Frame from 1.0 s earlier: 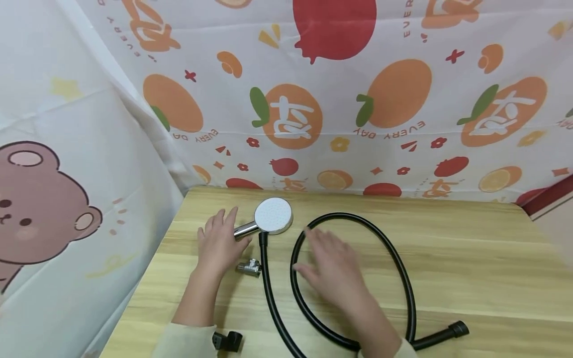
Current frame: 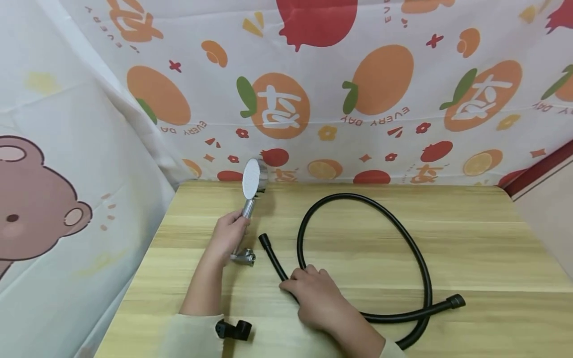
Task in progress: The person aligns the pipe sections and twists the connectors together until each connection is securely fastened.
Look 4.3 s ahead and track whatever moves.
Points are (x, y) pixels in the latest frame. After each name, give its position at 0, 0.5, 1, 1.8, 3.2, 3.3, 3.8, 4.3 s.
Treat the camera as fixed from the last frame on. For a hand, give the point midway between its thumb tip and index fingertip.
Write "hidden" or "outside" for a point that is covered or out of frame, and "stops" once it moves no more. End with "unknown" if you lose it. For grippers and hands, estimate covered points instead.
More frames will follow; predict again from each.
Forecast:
chrome handheld shower head: (250, 201) (267, 202) (260, 204) stops
black flexible shower hose: (360, 198) (382, 187) (379, 187) (383, 188) (384, 187) stops
left hand: (233, 216) (256, 218) (255, 219) (249, 215) stops
right hand: (277, 298) (320, 288) (307, 279) (281, 255) (279, 249) stops

